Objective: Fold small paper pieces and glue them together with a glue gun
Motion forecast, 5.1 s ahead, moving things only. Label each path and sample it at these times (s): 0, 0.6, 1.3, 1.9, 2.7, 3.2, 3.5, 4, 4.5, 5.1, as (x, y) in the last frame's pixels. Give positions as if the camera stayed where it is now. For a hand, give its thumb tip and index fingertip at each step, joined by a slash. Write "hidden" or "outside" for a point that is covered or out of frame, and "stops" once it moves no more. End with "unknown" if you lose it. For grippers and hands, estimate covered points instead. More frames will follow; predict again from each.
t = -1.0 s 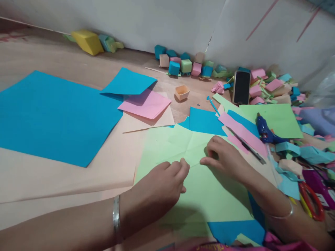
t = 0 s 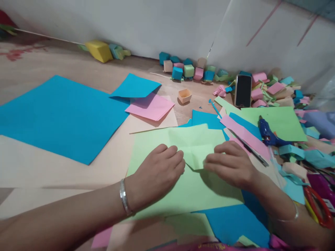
small light green folding paper: (193, 151) (189, 160) (192, 153) (191, 152) (190, 151) (195, 147) (192, 147) (192, 150) (196, 153) (191, 158)
left hand: (182, 168)/(181, 167) (185, 191)/(186, 169) (184, 185)/(188, 169) (181, 185)/(187, 172) (182, 188)/(188, 174) (184, 190)/(188, 173) (183, 191)/(188, 175) (183, 191)/(185, 178) (184, 178)/(178, 174) (180, 158)/(174, 163)
right hand: (211, 165)/(206, 168) (203, 167)/(206, 169) (195, 158)/(206, 161) (195, 157)/(205, 160) (196, 155)/(203, 159) (203, 170)/(198, 166) (214, 185)/(195, 167) (223, 179)/(208, 158) (223, 154)/(206, 139) (205, 170)/(197, 169)

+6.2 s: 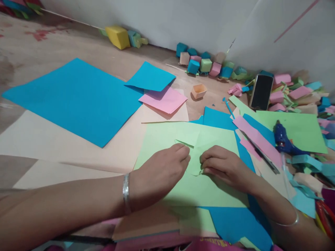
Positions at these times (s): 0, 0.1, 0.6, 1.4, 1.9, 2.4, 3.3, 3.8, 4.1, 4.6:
left hand: (186, 164)/(186, 168) (184, 167)/(185, 168) (177, 176)/(190, 163) (175, 176)/(188, 168) (187, 171)/(186, 166) (190, 166)/(191, 153) (188, 175)/(186, 175) (186, 175)/(192, 174) (190, 179)/(194, 168) (187, 178)/(190, 174)
right hand: (205, 169)/(204, 172) (205, 168)/(204, 172) (205, 165)/(205, 171) (205, 165)/(205, 171) (205, 166)/(205, 171) (207, 173)/(207, 174) (201, 158)/(208, 161) (202, 155)/(208, 161) (201, 156)/(208, 161) (204, 155)/(208, 163)

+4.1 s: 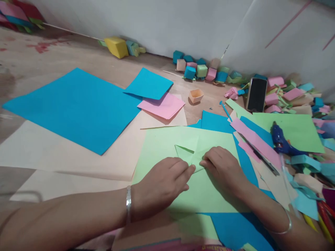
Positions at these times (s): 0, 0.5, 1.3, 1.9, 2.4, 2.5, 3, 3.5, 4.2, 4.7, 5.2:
small light green folding paper: (194, 151) (194, 152) (195, 153) (195, 153) (186, 153) (183, 152) (190, 154) (192, 161) (191, 158) stops
left hand: (190, 184)/(194, 172) (187, 183)/(190, 179) (188, 184)/(193, 177) (187, 186)/(187, 182) (187, 182)/(185, 178) (185, 177)/(183, 176) (182, 171)/(183, 172) (180, 182)/(180, 180) (180, 184)/(185, 182) (182, 183)/(189, 183) (183, 184)/(193, 176)
right hand: (201, 161)/(208, 165) (204, 159)/(207, 167) (203, 172)/(203, 175) (228, 170)/(215, 163) (224, 168)/(208, 152) (219, 166)/(205, 153) (213, 170)/(204, 168) (209, 184)/(202, 184) (200, 164)/(203, 168) (199, 164)/(205, 167) (198, 163)/(207, 167)

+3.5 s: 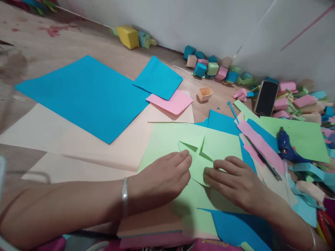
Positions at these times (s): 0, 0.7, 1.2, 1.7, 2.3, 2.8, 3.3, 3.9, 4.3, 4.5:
left hand: (184, 177)/(184, 175) (184, 178)/(189, 178) (186, 178)/(193, 179) (187, 179)/(197, 172) (191, 177)/(197, 171) (191, 183)/(198, 172) (189, 189)/(198, 175) (187, 179)/(195, 176) (190, 170)/(188, 170) (189, 165)/(185, 169)
right hand: (213, 182)/(206, 181) (205, 162)/(207, 166) (203, 161)/(209, 165) (202, 160)/(211, 165) (201, 165)/(211, 167) (216, 165)/(220, 165) (212, 165)/(209, 169) (213, 165)/(207, 169) (211, 174)/(202, 173) (206, 171)/(201, 170)

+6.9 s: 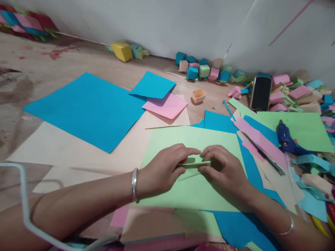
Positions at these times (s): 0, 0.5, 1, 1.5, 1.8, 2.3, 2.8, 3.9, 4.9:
small light green folding paper: (194, 165) (196, 160) (196, 160) (201, 154) (201, 154) (200, 153) (201, 153) stops
left hand: (183, 167)/(198, 153) (188, 159)/(189, 160) (193, 171)/(193, 159) (188, 166)/(181, 148) (191, 164)/(182, 166) (192, 160)/(181, 164) (190, 158)/(180, 151) (193, 162)/(184, 165) (196, 159)/(182, 150)
right hand: (203, 165)/(206, 164) (206, 161)/(207, 161) (205, 164)/(207, 165) (209, 158)/(219, 134) (208, 160)/(213, 136) (208, 158)/(213, 135) (207, 158)/(208, 156) (208, 159)/(210, 158) (206, 161)/(209, 164)

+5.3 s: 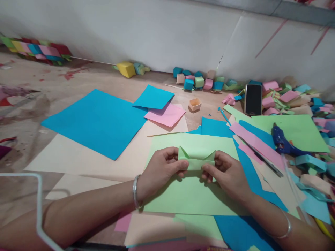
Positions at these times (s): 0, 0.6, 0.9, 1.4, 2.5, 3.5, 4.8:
small light green folding paper: (196, 158) (196, 162) (197, 164) (197, 163) (202, 156) (197, 166) (198, 168)
left hand: (192, 163)/(186, 162) (192, 165)/(189, 167) (192, 163)/(190, 170) (190, 163)/(188, 170) (193, 163)/(183, 166) (186, 165)/(191, 164) (201, 174)/(206, 177)
right hand: (202, 165)/(205, 166) (204, 165)/(204, 159) (203, 165)/(205, 162) (203, 164)/(205, 163) (209, 160)/(212, 156) (208, 170)/(200, 164) (203, 176)/(200, 174)

